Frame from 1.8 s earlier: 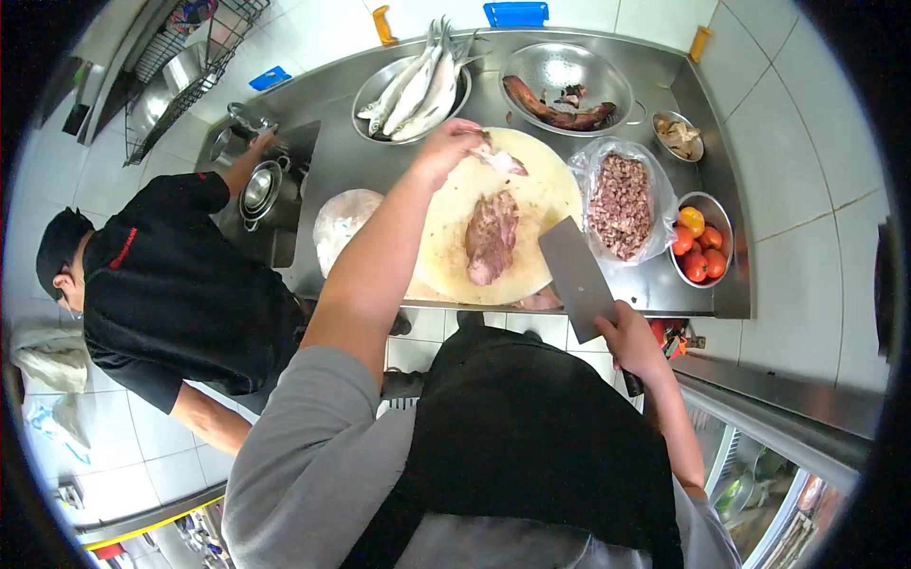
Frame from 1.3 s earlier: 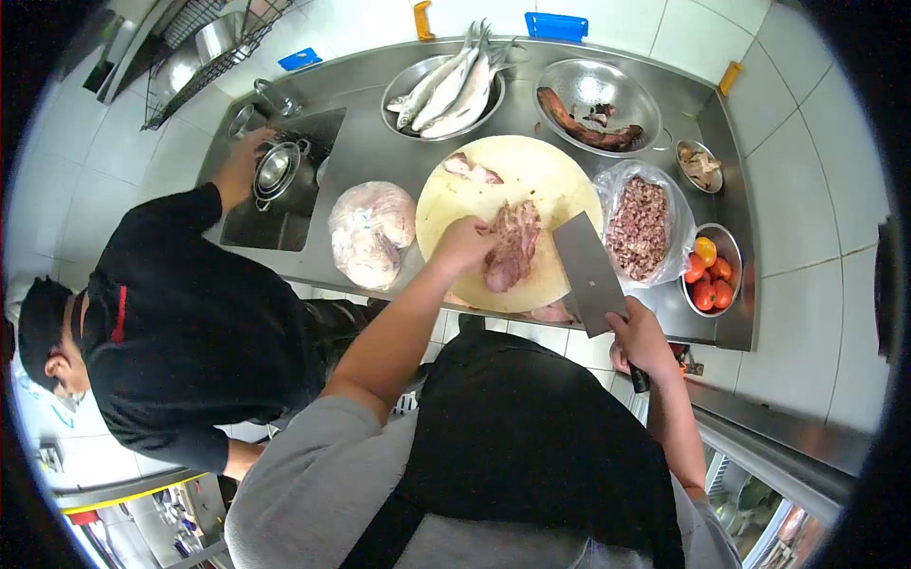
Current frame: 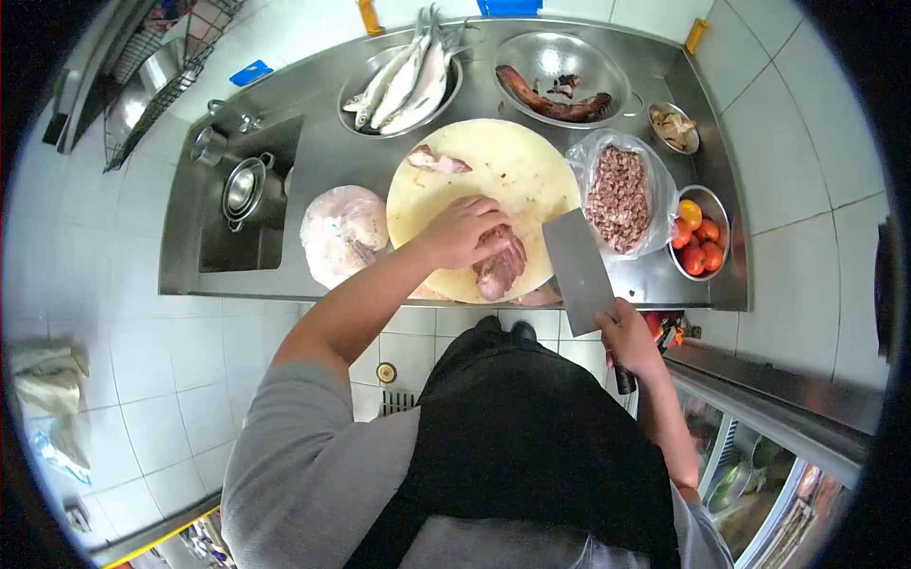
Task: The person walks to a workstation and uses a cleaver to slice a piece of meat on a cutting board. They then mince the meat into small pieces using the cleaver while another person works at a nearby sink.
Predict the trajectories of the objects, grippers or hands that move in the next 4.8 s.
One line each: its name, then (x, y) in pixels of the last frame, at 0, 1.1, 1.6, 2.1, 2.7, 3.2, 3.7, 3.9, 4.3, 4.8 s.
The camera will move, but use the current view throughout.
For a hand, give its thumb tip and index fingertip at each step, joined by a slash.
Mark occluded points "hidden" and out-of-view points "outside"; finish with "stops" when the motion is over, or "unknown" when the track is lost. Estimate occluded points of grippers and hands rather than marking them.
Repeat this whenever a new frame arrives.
steel cleaver with black handle: (584, 283) (548, 255) (510, 234) (508, 233) (506, 227) (509, 247) (522, 246) (507, 234) (495, 222) (502, 238)
large piece of reddish meat: (500, 262) (482, 257) (488, 258) (490, 259) (485, 258) (483, 258) (476, 255) stops
left hand: (500, 248)/(506, 223) (498, 250)/(501, 225) (497, 236)/(498, 223) (498, 237)/(498, 221) (497, 236)/(495, 222) (492, 234)/(494, 221) (491, 236)/(484, 210) (484, 227)/(478, 207) (476, 224)/(480, 213) (482, 231)/(481, 215)
right hand: (597, 317)/(600, 322) (570, 305)/(575, 287) (551, 314)/(535, 248) (552, 308)/(536, 242) (543, 296)/(531, 237) (545, 316)/(533, 247) (550, 307)/(549, 243) (541, 301)/(533, 234) (531, 286)/(523, 229) (543, 309)/(530, 239)

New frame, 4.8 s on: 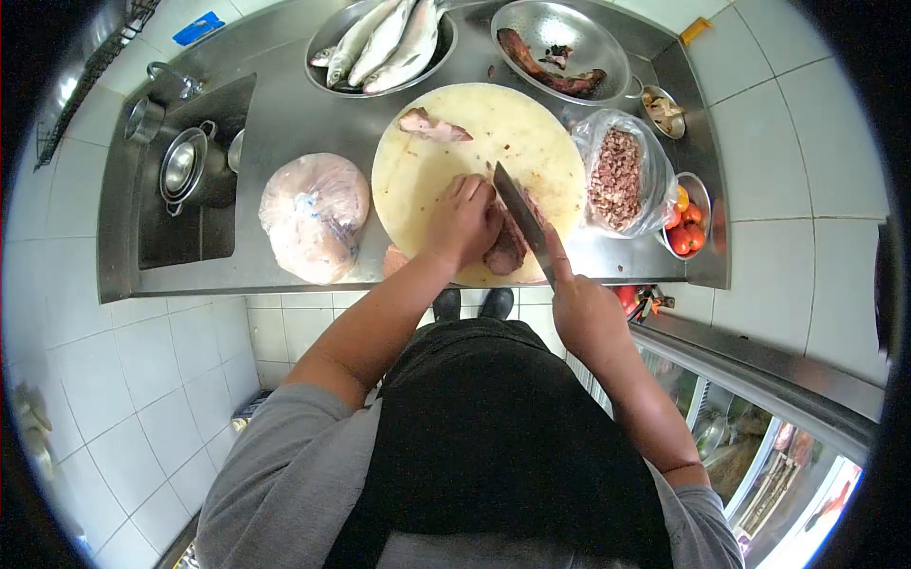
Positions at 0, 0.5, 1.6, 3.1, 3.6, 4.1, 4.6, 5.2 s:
steel cleaver with black handle: (525, 220) (517, 202) (513, 198) (524, 235) (524, 242) (514, 218) (505, 213) (518, 232)
left hand: (492, 209)/(490, 191) (497, 209)/(491, 192) (489, 209)/(485, 190) (503, 229)/(494, 208) (494, 225)/(492, 207) (474, 212)/(472, 194) (473, 212)/(478, 196) (484, 222)/(482, 199)
right hand: (568, 296)/(558, 224) (553, 258)/(546, 197) (544, 243)/(541, 188) (556, 309)/(556, 241) (554, 310)/(555, 251) (550, 290)/(548, 225) (543, 286)/(538, 222) (549, 290)/(546, 230)

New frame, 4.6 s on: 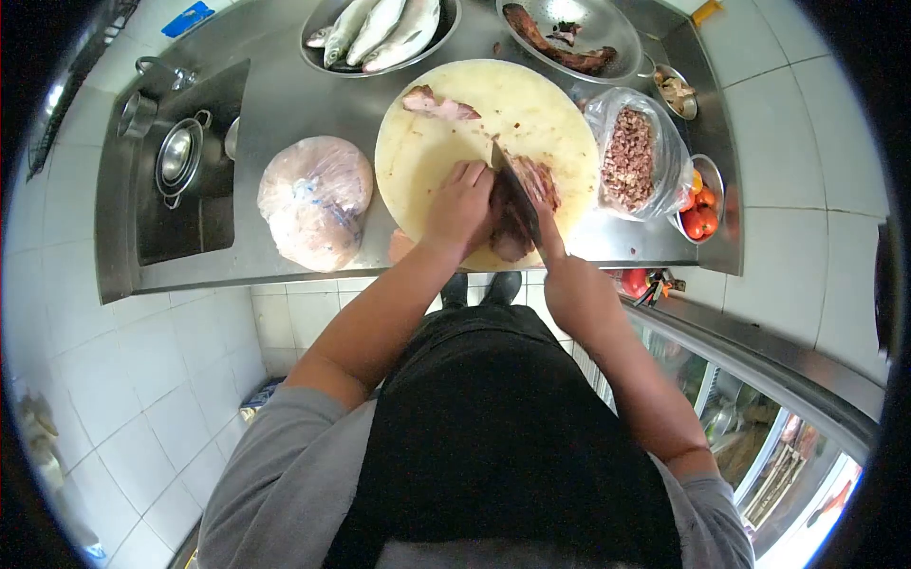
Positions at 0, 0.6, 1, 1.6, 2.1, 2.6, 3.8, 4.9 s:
steel cleaver with black handle: (518, 195) (531, 215) (509, 186) (505, 160) (520, 209) (509, 179) (503, 204) (501, 205)
left hand: (483, 193)/(487, 176) (494, 204)/(492, 180) (497, 201)/(493, 183) (491, 202)/(489, 180) (492, 202)/(485, 183) (485, 208)/(483, 181) (488, 208)/(481, 186) (488, 225)/(483, 196)
right hand: (558, 272)/(552, 205) (564, 277)/(560, 213) (551, 263)/(545, 195) (542, 208)/(532, 147) (564, 280)/(550, 214) (548, 244)/(539, 180) (555, 283)/(541, 216) (557, 282)/(540, 215)

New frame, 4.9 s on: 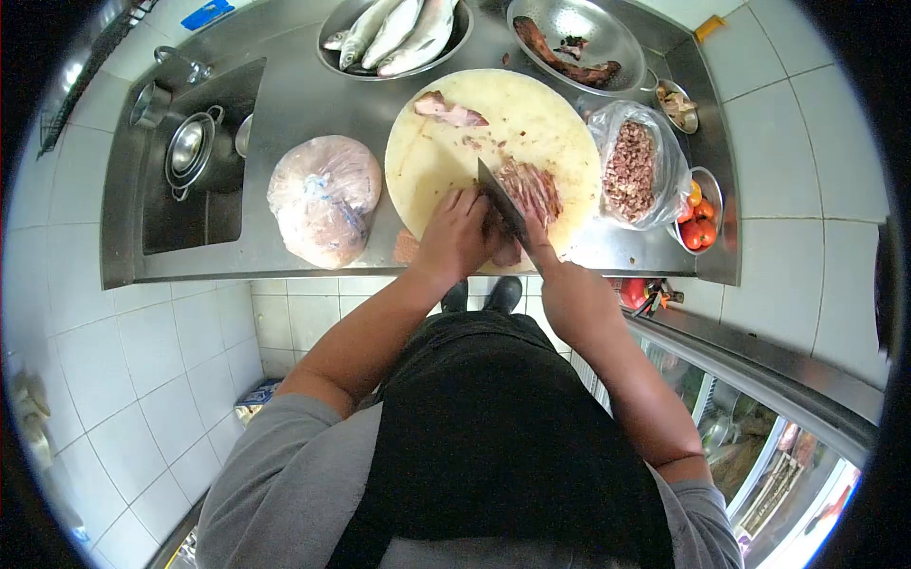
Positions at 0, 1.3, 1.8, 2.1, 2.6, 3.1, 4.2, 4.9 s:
steel cleaver with black handle: (505, 206) (531, 244) (499, 211) (490, 203) (503, 218) (500, 223) (495, 228) (501, 241)
left hand: (492, 227)/(488, 199) (502, 255)/(500, 226) (499, 235)/(486, 204) (493, 232)/(481, 205) (492, 235)/(483, 210) (497, 237)/(484, 209) (485, 237)/(477, 217) (484, 240)/(476, 218)
right hand: (558, 283)/(543, 218) (576, 310)/(566, 249) (549, 285)/(532, 220) (544, 280)/(526, 218) (556, 288)/(538, 230) (558, 298)/(533, 233) stops

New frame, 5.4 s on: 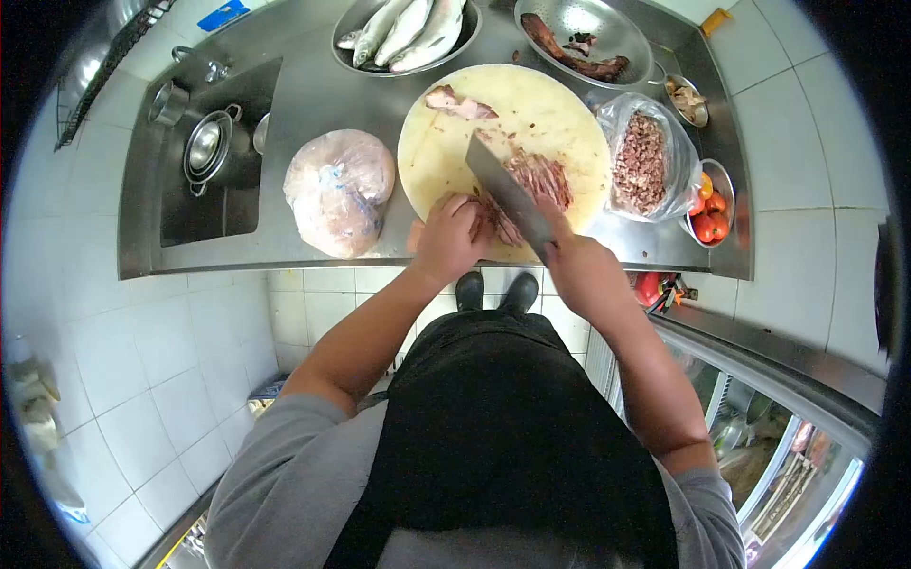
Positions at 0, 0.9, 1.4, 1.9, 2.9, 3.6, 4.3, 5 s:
steel cleaver with black handle: (512, 198) (547, 163) (587, 199) (575, 187) (553, 173) (546, 167) (531, 161) (540, 192)
left hand: (487, 230)/(480, 210) (535, 243)/(558, 211) (544, 209)/(539, 156) (530, 205)/(526, 163) (534, 183)/(535, 172) (526, 171)/(525, 163) (519, 177)/(515, 164) (518, 180)/(515, 168)
right hand: (555, 250)/(552, 204) (593, 209)/(592, 201) (609, 257)/(615, 228) (604, 264)/(605, 196) (587, 249)/(580, 179) (578, 229)/(578, 169) (563, 241)/(560, 177) (572, 261)/(569, 197)

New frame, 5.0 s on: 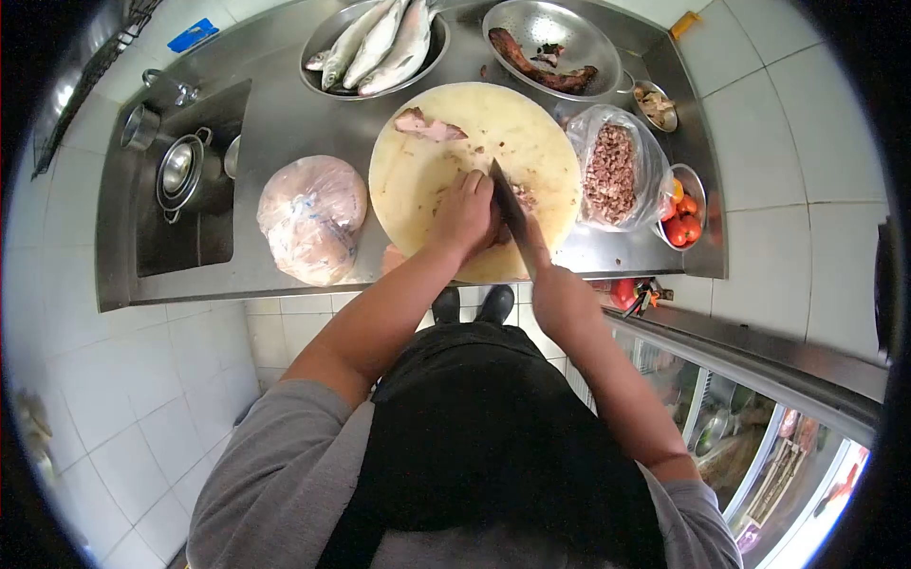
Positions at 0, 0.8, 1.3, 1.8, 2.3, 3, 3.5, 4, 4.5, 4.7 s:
steel cleaver with black handle: (512, 213) (504, 196) (514, 218) (510, 204) (487, 189) (495, 204) (498, 211) (485, 205) stops
left hand: (489, 201)/(486, 189) (480, 191)/(473, 175) (483, 189)/(459, 153) (483, 200)/(476, 190) (473, 203)/(476, 192) (475, 206)/(475, 194) (474, 203)/(473, 192) (473, 209)/(467, 200) stops
right hand: (546, 280)/(541, 216) (533, 255)/(537, 199) (539, 275)/(544, 221) (543, 278)/(542, 216) (529, 262)/(516, 201) (528, 269)/(523, 212) (535, 287)/(530, 226) (532, 286)/(516, 216) (532, 279)/(523, 219) (525, 266)/(525, 212)

